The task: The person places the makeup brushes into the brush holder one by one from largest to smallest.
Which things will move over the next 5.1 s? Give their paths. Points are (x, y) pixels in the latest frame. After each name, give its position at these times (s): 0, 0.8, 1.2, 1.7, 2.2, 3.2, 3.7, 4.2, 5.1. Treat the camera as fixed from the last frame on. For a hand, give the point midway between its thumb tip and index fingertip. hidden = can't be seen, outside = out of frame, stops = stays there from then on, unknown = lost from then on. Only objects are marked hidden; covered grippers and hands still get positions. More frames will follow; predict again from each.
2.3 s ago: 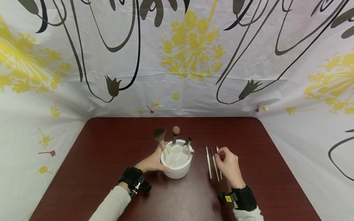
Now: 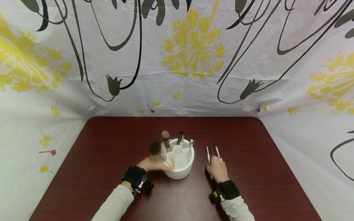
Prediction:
thin white brush with dark tip: (209, 161) (208, 160) (208, 160) (209, 159) (209, 157) (209, 154) (207, 151) (204, 150) (198, 150)
right hand: (212, 166) (212, 166) (212, 165) (212, 163) (212, 161) (211, 156) (209, 154) (207, 153) (200, 151)

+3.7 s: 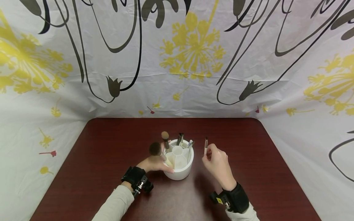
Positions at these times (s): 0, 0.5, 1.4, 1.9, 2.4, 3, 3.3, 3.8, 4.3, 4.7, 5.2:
thin white brush with dark tip: (205, 151) (203, 150) (197, 151) (197, 151) (197, 151) (195, 151) (194, 152) (193, 154) (189, 157) (188, 161) (188, 161)
right hand: (208, 154) (207, 153) (199, 151) (199, 151) (199, 152) (198, 152) (197, 153) (196, 154) (196, 154) (201, 154) (213, 155)

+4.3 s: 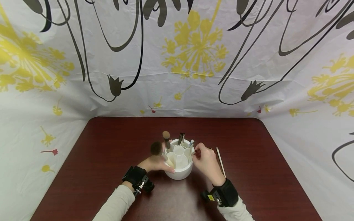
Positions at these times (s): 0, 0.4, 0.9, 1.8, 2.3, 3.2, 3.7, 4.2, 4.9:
right hand: (197, 154) (202, 154) (215, 155) (224, 157) (226, 160) (226, 164) stops

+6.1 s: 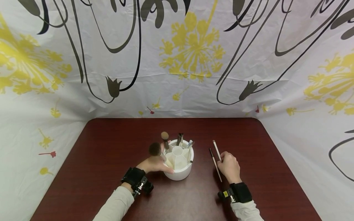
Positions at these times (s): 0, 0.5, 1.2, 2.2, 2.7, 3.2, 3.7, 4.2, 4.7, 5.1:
thin white brush with pinkish tip: (220, 157) (218, 154) (212, 151) (200, 148) (198, 150) (197, 151) (198, 152) (197, 152) (196, 154) (195, 155)
right hand: (223, 160) (221, 157) (215, 153) (203, 152) (201, 152) (200, 152) (199, 153) (198, 154) (196, 156) (195, 156)

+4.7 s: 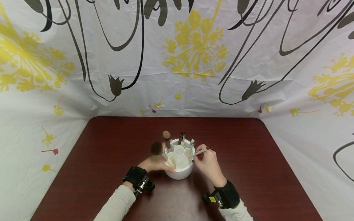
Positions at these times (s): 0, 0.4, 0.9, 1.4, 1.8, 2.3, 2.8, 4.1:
thin white brush with pinkish tip: (197, 153) (196, 154) (193, 155) stops
thin brush with black ferrule: (211, 149) (211, 149) (211, 149) (211, 149) (211, 149) (211, 149) (211, 149) (217, 163)
right hand: (198, 155) (197, 156) (199, 157) (205, 154) (210, 155) (216, 157) (218, 159) (220, 165)

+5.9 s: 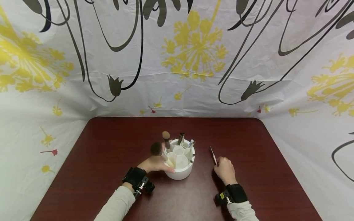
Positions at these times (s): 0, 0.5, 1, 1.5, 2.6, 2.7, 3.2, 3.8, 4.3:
thin brush with black ferrule: (216, 162) (215, 160) (214, 157) (213, 155) (208, 150) (208, 150) (203, 151) (200, 151) (198, 152)
right hand: (219, 166) (219, 164) (217, 161) (215, 157) (208, 152) (207, 151) (204, 151) (201, 152) (200, 153)

